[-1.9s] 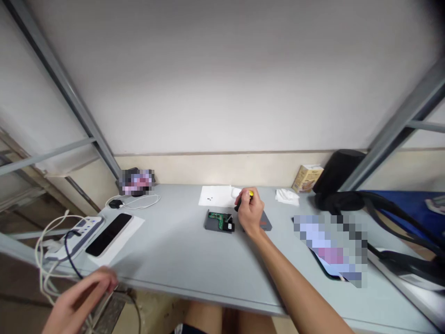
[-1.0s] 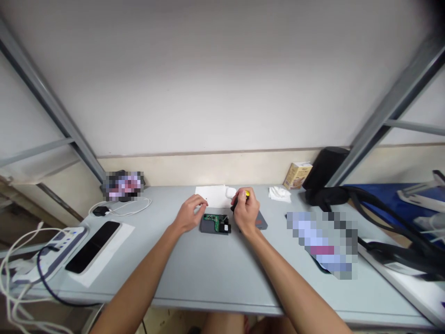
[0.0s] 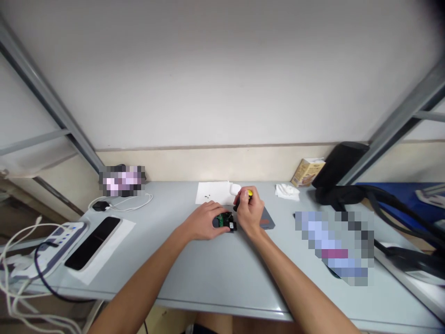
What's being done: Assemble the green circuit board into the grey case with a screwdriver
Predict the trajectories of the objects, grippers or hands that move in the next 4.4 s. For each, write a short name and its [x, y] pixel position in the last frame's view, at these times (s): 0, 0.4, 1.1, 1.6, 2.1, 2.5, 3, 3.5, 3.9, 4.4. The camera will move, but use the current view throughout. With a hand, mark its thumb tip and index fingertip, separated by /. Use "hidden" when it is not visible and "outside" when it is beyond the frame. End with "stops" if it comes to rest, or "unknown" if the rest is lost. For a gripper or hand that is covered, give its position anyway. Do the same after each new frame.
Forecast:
right hand: [243, 190]/[240, 196] [243, 189]/[239, 196] [244, 190]/[239, 196] [244, 190]/[239, 196] [244, 189]/[240, 195] [247, 188]/[242, 194] [248, 189]/[244, 194] [250, 189]/[245, 195] stops

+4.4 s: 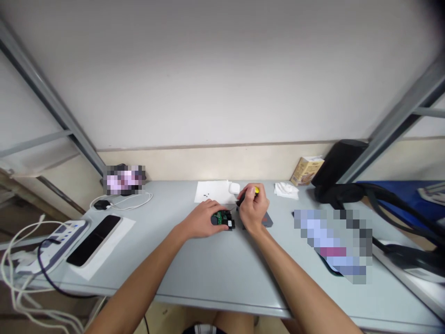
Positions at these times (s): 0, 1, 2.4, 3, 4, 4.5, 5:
black and yellow screwdriver: [247, 198] [243, 198] [237, 197] [232, 191] stops
left hand: [228, 229]/[230, 213] [228, 229]/[229, 213] [227, 229]/[230, 213] [227, 228]/[225, 219] stops
right hand: [251, 186]/[245, 192] [243, 187]/[240, 192] [234, 188]/[232, 192] [235, 181]/[229, 183] [233, 184]/[231, 176] [230, 185]/[230, 178] [230, 185]/[227, 177]

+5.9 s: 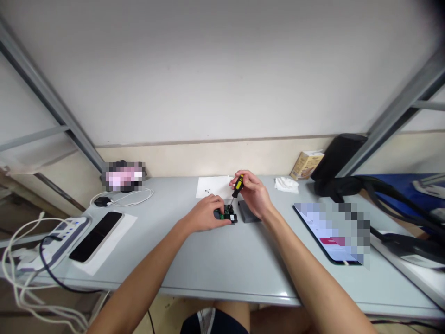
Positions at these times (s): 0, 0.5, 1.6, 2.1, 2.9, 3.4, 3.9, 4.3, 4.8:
black and yellow screwdriver: [237, 188] [239, 189] [238, 189] [240, 188] [233, 187] [234, 188] [232, 188] [230, 192] [236, 198]
right hand: [242, 174]/[237, 177] [247, 174]/[241, 181] [245, 172]/[240, 177] [238, 175]/[241, 178] [236, 175]/[231, 176] [237, 177]/[234, 177] [238, 175]/[234, 182] [233, 181]/[230, 188] [233, 193]/[231, 193]

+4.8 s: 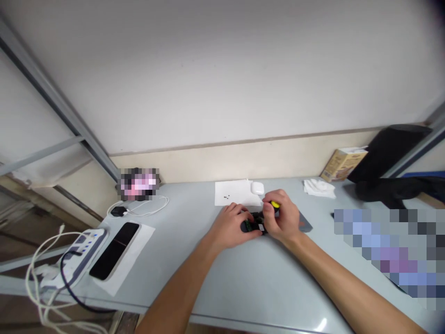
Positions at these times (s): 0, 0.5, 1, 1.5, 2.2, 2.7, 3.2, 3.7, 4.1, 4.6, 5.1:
black and yellow screwdriver: [268, 210] [268, 210] [270, 203] [264, 195] [266, 198] [273, 197] [266, 195] [269, 198] [270, 196] [265, 197] [263, 194]
right hand: [264, 204]/[262, 204] [266, 201]/[263, 203] [270, 194]/[264, 190] [267, 185]/[260, 185] [271, 182]/[265, 187] [279, 178]/[272, 186] [272, 179]/[268, 187] [275, 178]/[272, 188] [275, 174]/[269, 185] [275, 175]/[265, 185] [270, 178]/[259, 184]

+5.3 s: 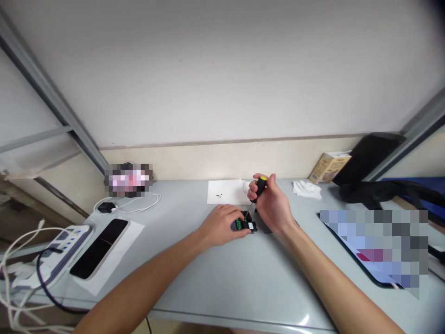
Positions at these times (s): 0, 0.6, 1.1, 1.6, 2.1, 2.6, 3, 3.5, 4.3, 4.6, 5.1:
black and yellow screwdriver: [259, 190] [256, 193] [262, 194] [256, 190] [257, 190] [244, 199] [249, 196] [251, 197] [259, 191] stops
right hand: [270, 172]/[258, 179] [264, 176]/[254, 179] [266, 174]/[264, 182] [263, 175]/[253, 180] [264, 173]/[258, 181] [246, 186]/[238, 194] [254, 184]/[246, 189] [256, 184]/[248, 189] [263, 178]/[256, 179] [271, 173]/[263, 179] [275, 170]/[262, 180]

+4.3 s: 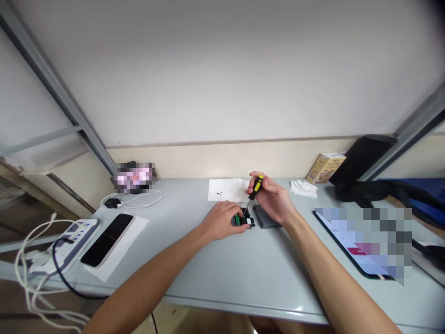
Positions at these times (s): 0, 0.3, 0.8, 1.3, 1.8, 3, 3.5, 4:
right hand: [260, 176]/[253, 177] [268, 172]/[261, 177] [272, 169]/[260, 178] [265, 172]/[259, 175] [268, 171]/[265, 179] [267, 174]/[265, 183] stops

